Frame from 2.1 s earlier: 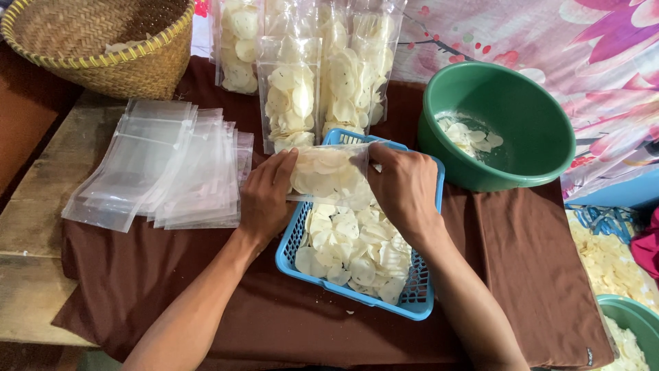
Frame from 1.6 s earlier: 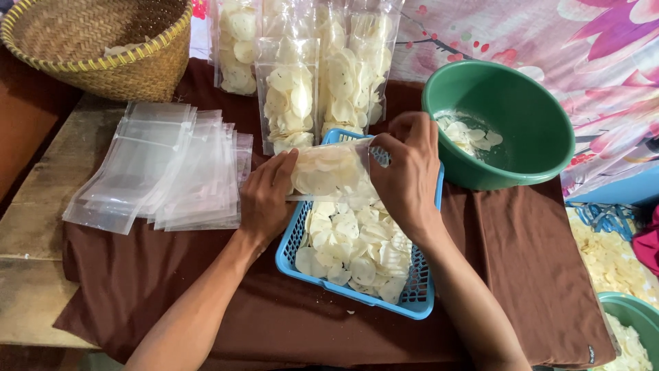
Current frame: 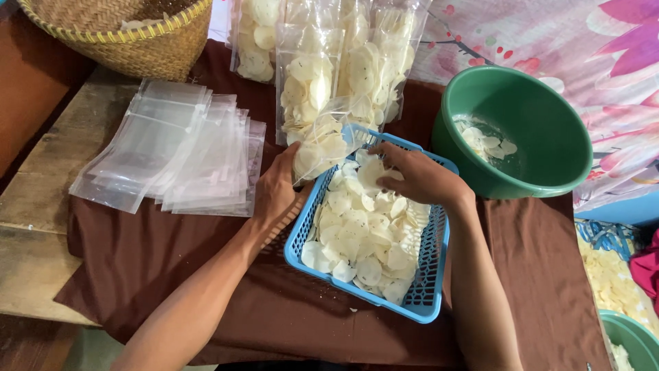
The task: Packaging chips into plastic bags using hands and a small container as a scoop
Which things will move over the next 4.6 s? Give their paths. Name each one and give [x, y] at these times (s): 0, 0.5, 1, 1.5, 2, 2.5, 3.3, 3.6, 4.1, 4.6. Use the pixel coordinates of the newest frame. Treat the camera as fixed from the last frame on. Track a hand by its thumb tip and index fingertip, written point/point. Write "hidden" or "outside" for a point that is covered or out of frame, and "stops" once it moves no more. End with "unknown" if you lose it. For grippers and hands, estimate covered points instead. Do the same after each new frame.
clear plastic bag of chips: [322, 146] [324, 144] [323, 143] [320, 144] [328, 154] [338, 165] stops
small handful of pale chips: hidden hidden hidden hidden [418, 110] [369, 156] [368, 162] [385, 147] hidden hidden
left hand: [316, 177]/[302, 142] [315, 176]/[302, 141] [311, 175]/[300, 142] [310, 176]/[298, 142] [314, 173]/[303, 142] [305, 175]/[308, 141] [301, 166]/[312, 141] [308, 170]/[311, 139] [304, 174]/[312, 139] [300, 168]/[310, 140]
right hand: [382, 181]/[375, 153] [380, 180]/[370, 175] [374, 187]/[371, 181] [367, 187]/[369, 188] [410, 118]/[413, 117] [365, 175]/[364, 173] [359, 177]/[358, 168] [392, 160]/[398, 125] [366, 172]/[366, 164] [363, 170]/[372, 158]

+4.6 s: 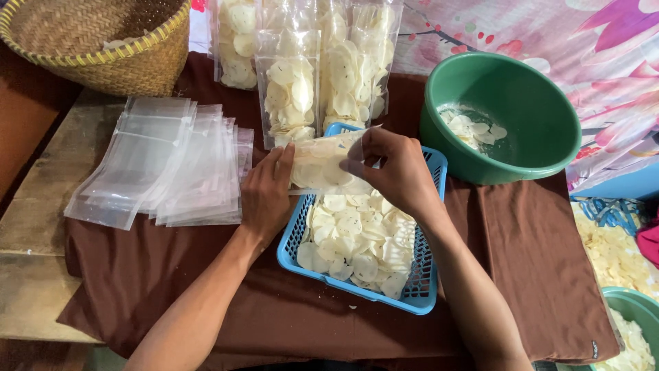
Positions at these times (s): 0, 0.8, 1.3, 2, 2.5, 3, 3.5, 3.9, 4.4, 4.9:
small handful of pale chips: hidden hidden hidden hidden [374, 167] [387, 129] [357, 164] hidden hidden hidden
left hand: [287, 171]/[294, 142] [299, 180]/[289, 142] [299, 176]/[289, 148] [297, 177]/[286, 147] [293, 175]/[287, 145] [295, 180]/[289, 144] [292, 179]/[291, 145] stops
right hand: [346, 168]/[354, 155] [381, 226]/[368, 163] [383, 190]/[358, 176] [368, 201]/[369, 181] [369, 175]/[363, 165] [390, 131]/[389, 115] [355, 171]/[353, 155] [350, 183]/[329, 172] [359, 154]/[352, 153] [350, 145]/[347, 153]

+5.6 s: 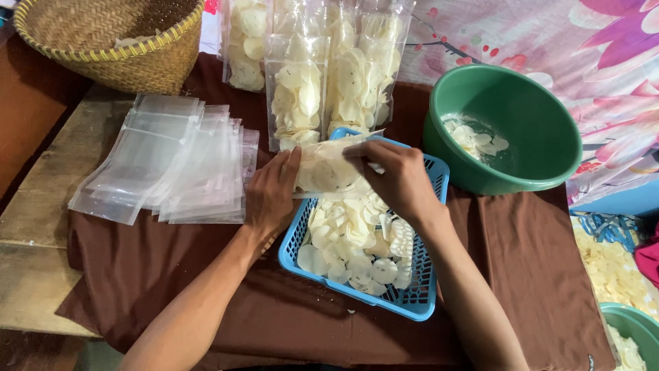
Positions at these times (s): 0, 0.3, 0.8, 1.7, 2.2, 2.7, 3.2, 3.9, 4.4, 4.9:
small handful of pale chips: hidden hidden hidden hidden hidden [372, 171] [399, 136] [378, 170] [379, 163] [374, 167]
left hand: [290, 171]/[300, 148] [295, 174]/[304, 143] [302, 177]/[300, 147] [302, 182]/[295, 148] [304, 182]/[295, 147] [305, 180]/[295, 151] [306, 186]/[298, 147] [301, 176]/[306, 149] [304, 178]/[303, 150] [296, 172]/[302, 151]
right hand: [355, 157]/[346, 158] [360, 163]/[341, 163] [402, 260]/[399, 213] [371, 213]/[372, 195] [363, 217]/[362, 196] [373, 183]/[370, 185] [399, 151]/[397, 142] [378, 182]/[385, 178] [382, 164]/[390, 156] [369, 174]/[385, 176]

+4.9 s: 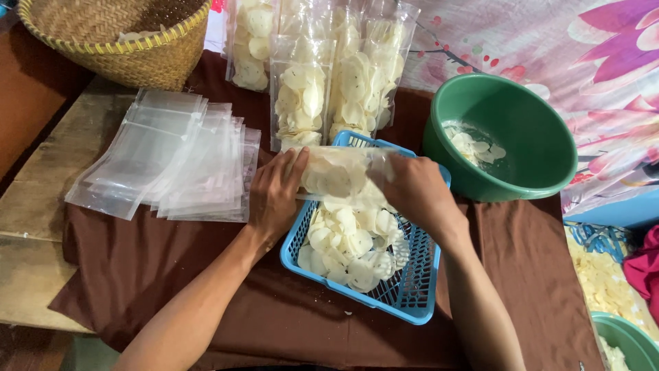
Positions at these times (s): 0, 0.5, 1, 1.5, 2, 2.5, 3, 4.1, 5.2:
clear plastic bag of chips: [340, 173] [341, 170] [340, 170] [339, 173] [341, 172] [338, 170] [323, 149] [323, 149] [332, 163]
left hand: [300, 170]/[307, 149] [311, 176]/[309, 146] [313, 178]/[309, 147] [303, 170]/[310, 148] [304, 172]/[309, 149] [304, 174]/[310, 146] [314, 186]/[300, 148] [312, 181]/[295, 151] [296, 172]/[305, 143]
right hand: [374, 175]/[390, 178] [378, 172]/[383, 154] [386, 166]/[385, 149] [377, 183]/[379, 176] [377, 181]/[384, 167] [374, 172]/[372, 169] [351, 188]/[356, 171] [349, 212]/[351, 207] [360, 158]/[353, 164]

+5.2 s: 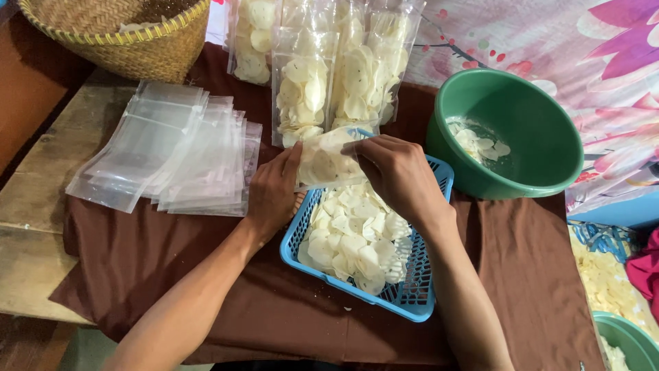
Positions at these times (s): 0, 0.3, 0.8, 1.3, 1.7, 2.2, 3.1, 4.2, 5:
clear plastic bag of chips: [332, 159] [331, 164] [332, 161] [333, 162] [336, 162] [336, 165] [336, 170] [231, 79] [258, 56]
left hand: [296, 167]/[305, 139] [296, 166]/[306, 141] [295, 167]/[306, 139] [300, 171]/[306, 139] [306, 173]/[310, 140] [305, 173]/[310, 140] [301, 177]/[311, 141] [265, 119]/[221, 107] [256, 71]/[231, 38]
right hand: [359, 153]/[352, 159] [356, 161]/[353, 160] [359, 149]/[353, 147] [361, 152]/[358, 147] [378, 137]/[366, 135] [373, 144]/[372, 146] [370, 166]/[355, 165] [370, 161]/[370, 138] [373, 162]/[369, 146]

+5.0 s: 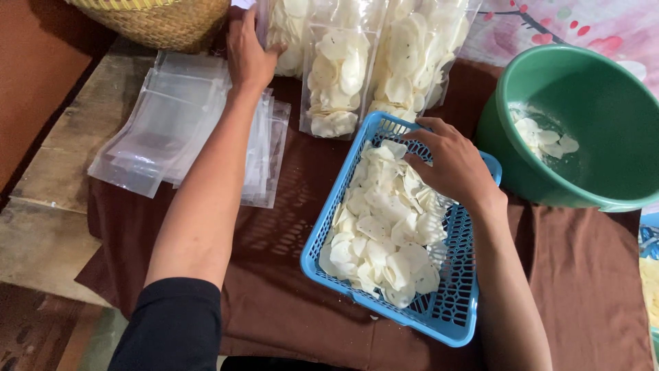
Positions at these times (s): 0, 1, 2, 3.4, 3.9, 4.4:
empty clear plastic bag: [157, 126] [167, 127] [374, 124] [323, 120] [466, 195] [386, 142]
left hand: [282, 46]/[254, 7] [208, 121]/[207, 119] [351, 164]/[356, 175] [400, 176]/[395, 175] [442, 264]/[431, 268] [368, 148]/[379, 130]
right hand: [409, 159]/[406, 139] [406, 159]/[401, 146] [358, 185]/[364, 192] [410, 155]/[376, 130] [459, 128]/[423, 87] [401, 169]/[371, 147]

